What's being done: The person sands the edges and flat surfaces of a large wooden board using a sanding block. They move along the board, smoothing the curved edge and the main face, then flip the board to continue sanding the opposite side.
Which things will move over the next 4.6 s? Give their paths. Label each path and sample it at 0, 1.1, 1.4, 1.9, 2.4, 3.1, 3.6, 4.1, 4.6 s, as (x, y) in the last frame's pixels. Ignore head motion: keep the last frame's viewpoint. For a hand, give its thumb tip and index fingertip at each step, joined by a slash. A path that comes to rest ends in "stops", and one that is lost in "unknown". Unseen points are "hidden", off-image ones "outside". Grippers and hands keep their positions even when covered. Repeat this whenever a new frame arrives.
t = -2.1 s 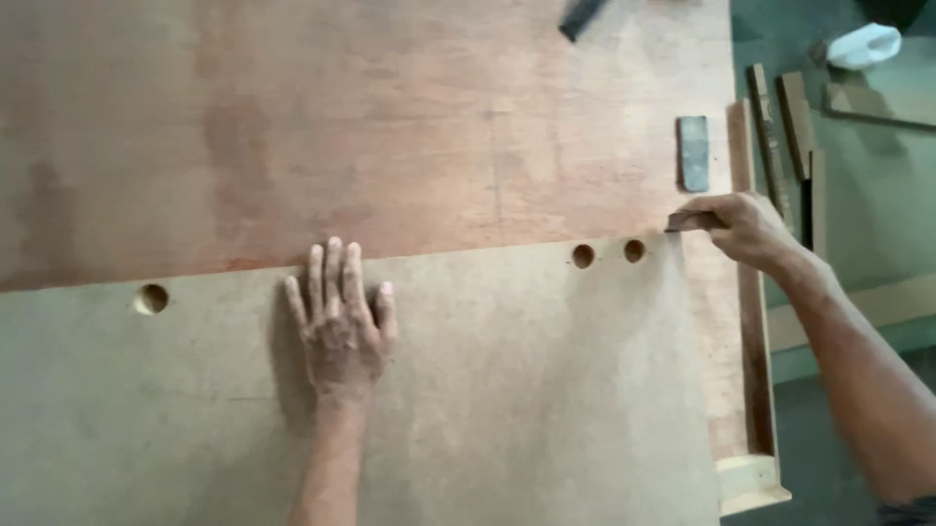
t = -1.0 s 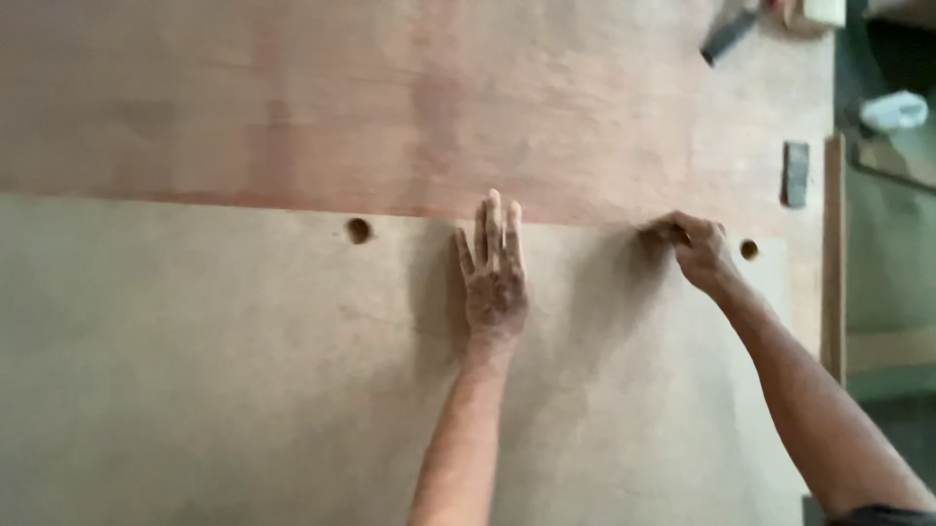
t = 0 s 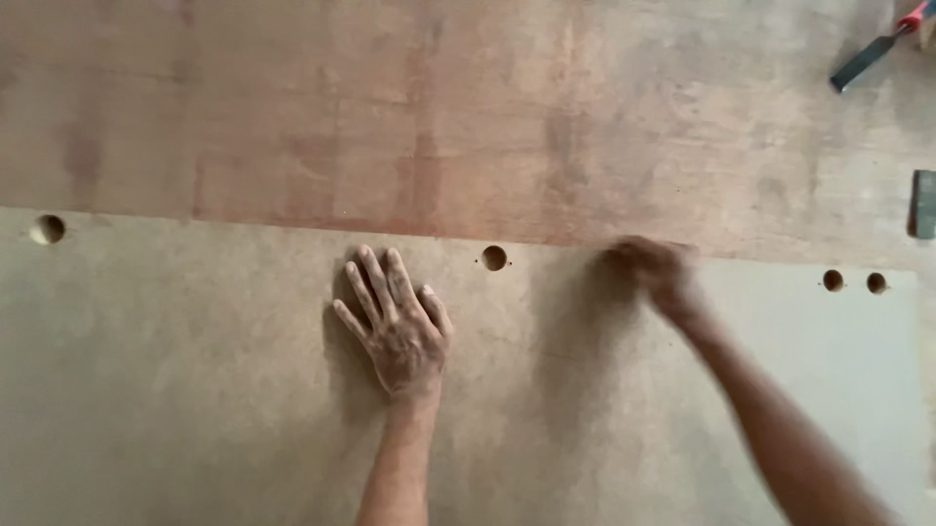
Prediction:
small folded sandpaper block: (626, 251) (453, 236) (706, 251) (535, 248) (896, 253) (428, 237) (515, 245) (100, 219) (229, 216)
left hand: (424, 285)/(387, 250) (424, 286)/(387, 251) (419, 292)/(392, 253) (433, 293)/(414, 262) (435, 301)/(414, 270) (378, 294)/(347, 249) (173, 264)/(118, 226) (123, 254)/(32, 240) (119, 274)/(57, 228)
right hand: (610, 252)/(600, 232) (430, 295)/(440, 233) (674, 288)/(692, 237) (514, 310)/(529, 240) (878, 270)/(879, 252) (399, 276)/(418, 224) (471, 285)/(497, 233) (90, 285)/(103, 217) (225, 231)/(204, 218)

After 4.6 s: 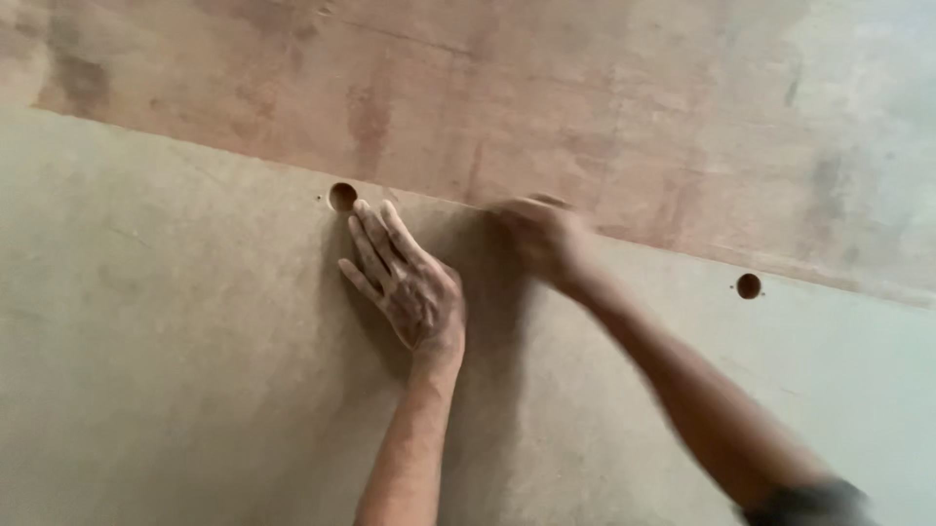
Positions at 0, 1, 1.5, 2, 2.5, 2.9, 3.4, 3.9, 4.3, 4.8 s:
small folded sandpaper block: (519, 212) (516, 206) (720, 265) (767, 274) (546, 240) (600, 258) (257, 186) (395, 202) (350, 192) (209, 173)
left hand: (412, 258)/(376, 208) (414, 238)/(369, 203) (411, 241)/(365, 207) (414, 235)/(367, 203) (418, 255)/(372, 218) (256, 274)/(214, 234) (184, 254)/(145, 224) (184, 255)/(148, 216) (181, 253)/(142, 213) (194, 254)/(155, 219)
right hand: (512, 226)/(493, 210) (526, 224)/(510, 213) (738, 265)/(710, 251) (769, 282)/(748, 265) (547, 271)/(539, 228) (588, 279)/(584, 235) (239, 214)/(248, 173) (395, 193)/(392, 188) (341, 184)/(340, 175) (194, 193)/(208, 158)

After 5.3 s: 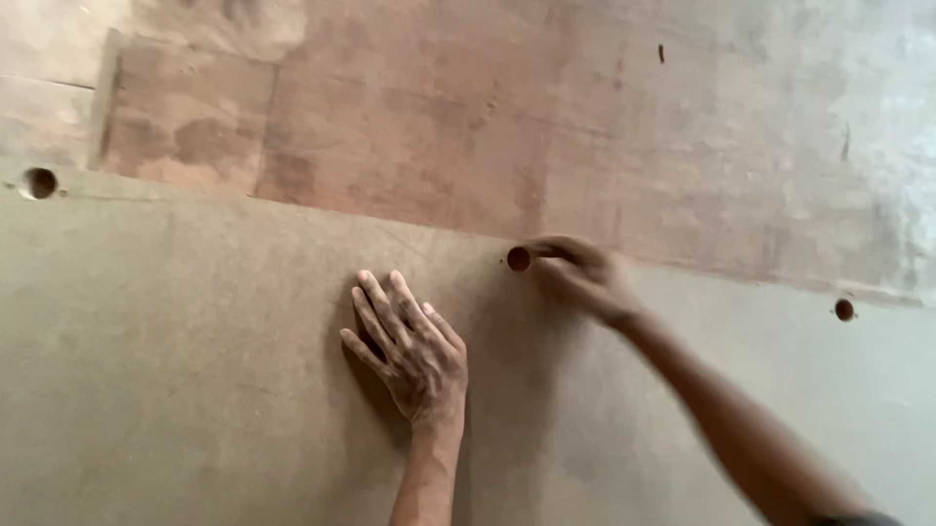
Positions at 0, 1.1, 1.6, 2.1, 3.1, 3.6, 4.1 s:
small folded sandpaper block: (550, 251) (455, 229) (554, 249) (290, 200) (242, 195) (419, 227) (403, 231)
left hand: (423, 300)/(389, 269) (425, 309)/(390, 277) (338, 287)/(293, 241) (26, 237)/outside (33, 244)/outside (31, 239)/outside outside
right hand: (541, 258)/(532, 241) (457, 231)/(449, 221) (549, 251)/(538, 238) (285, 194)/(300, 211) (255, 199)/(251, 191) (380, 268)/(416, 213) (355, 257)/(392, 206)

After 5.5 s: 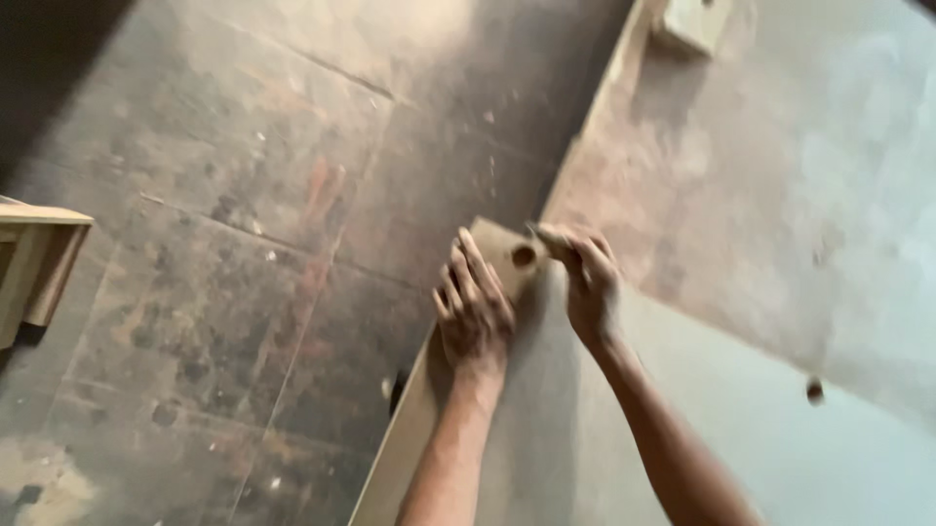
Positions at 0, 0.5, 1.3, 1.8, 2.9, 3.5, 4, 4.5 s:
small folded sandpaper block: (547, 237) (495, 216) (515, 209) (538, 231) (718, 315) (721, 326) (736, 326) (512, 223)
right hand: (551, 241)/(540, 226) (504, 223)/(490, 209) (512, 217)/(501, 204) (540, 232)/(524, 217) (727, 324)/(701, 303) (718, 330)/(710, 317) (741, 334)/(732, 317) (494, 257)/(507, 215)

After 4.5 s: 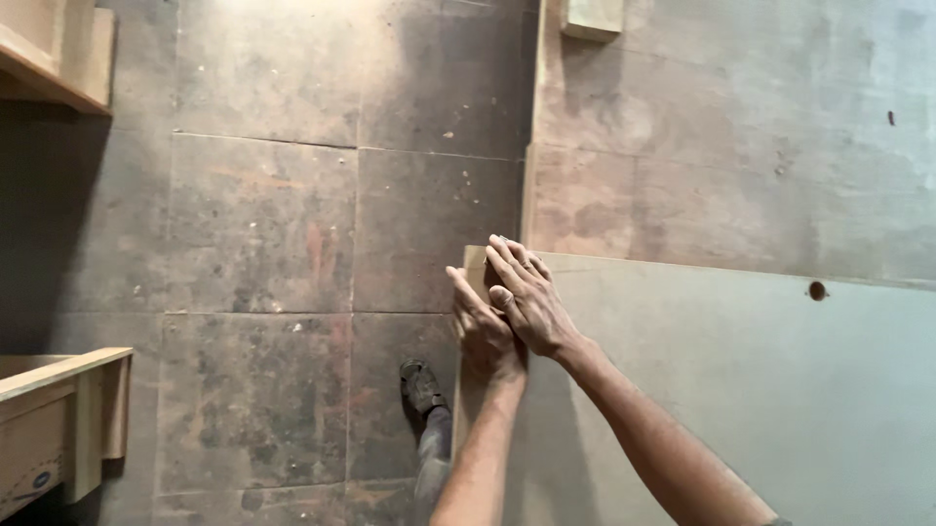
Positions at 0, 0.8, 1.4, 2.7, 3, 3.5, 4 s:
small folded sandpaper block: (502, 254) (472, 266) (460, 390) (442, 341) (467, 261) (474, 270) (467, 285)
left hand: (497, 283)/(447, 270) (428, 332)/(436, 312) (447, 417)/(435, 378) (431, 353)/(444, 315) (452, 284)/(466, 254) (455, 296)/(474, 264) (457, 302)/(468, 271)
right hand: (496, 288)/(495, 247) (469, 313)/(462, 271) (487, 393)/(483, 368) (532, 364)/(523, 342) (533, 364)/(523, 342) (534, 367)/(524, 346) (542, 365)/(531, 343)

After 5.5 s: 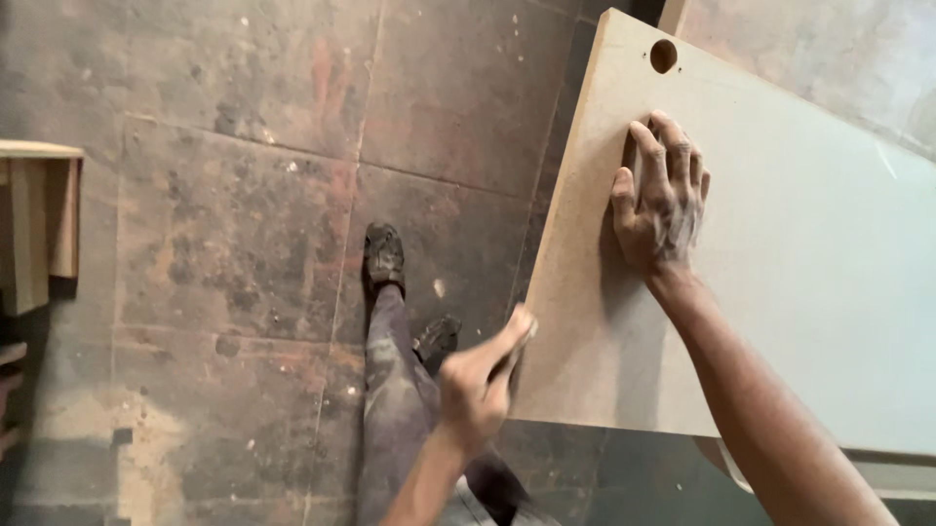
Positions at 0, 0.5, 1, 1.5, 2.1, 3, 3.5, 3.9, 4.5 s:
small folded sandpaper block: (518, 338) (494, 422) (512, 385) (460, 442) (500, 405) (488, 423) (508, 382) (516, 355) (596, 64)
left hand: (508, 344)/(525, 308) (488, 423)/(502, 386) (493, 402)/(508, 375) (456, 446)/(463, 421) (491, 414)/(497, 388) (473, 414)/(484, 387) (497, 370)/(508, 340) (506, 359)/(515, 320) (594, 88)/(604, 50)
right hand: (626, 183)/(639, 130) (582, 237)/(600, 185) (574, 251)/(589, 204) (580, 248)/(590, 204) (582, 251)/(587, 210) (576, 240)/(582, 202) (579, 239)/(590, 200) (576, 241)/(589, 200) (582, 229)/(598, 192)

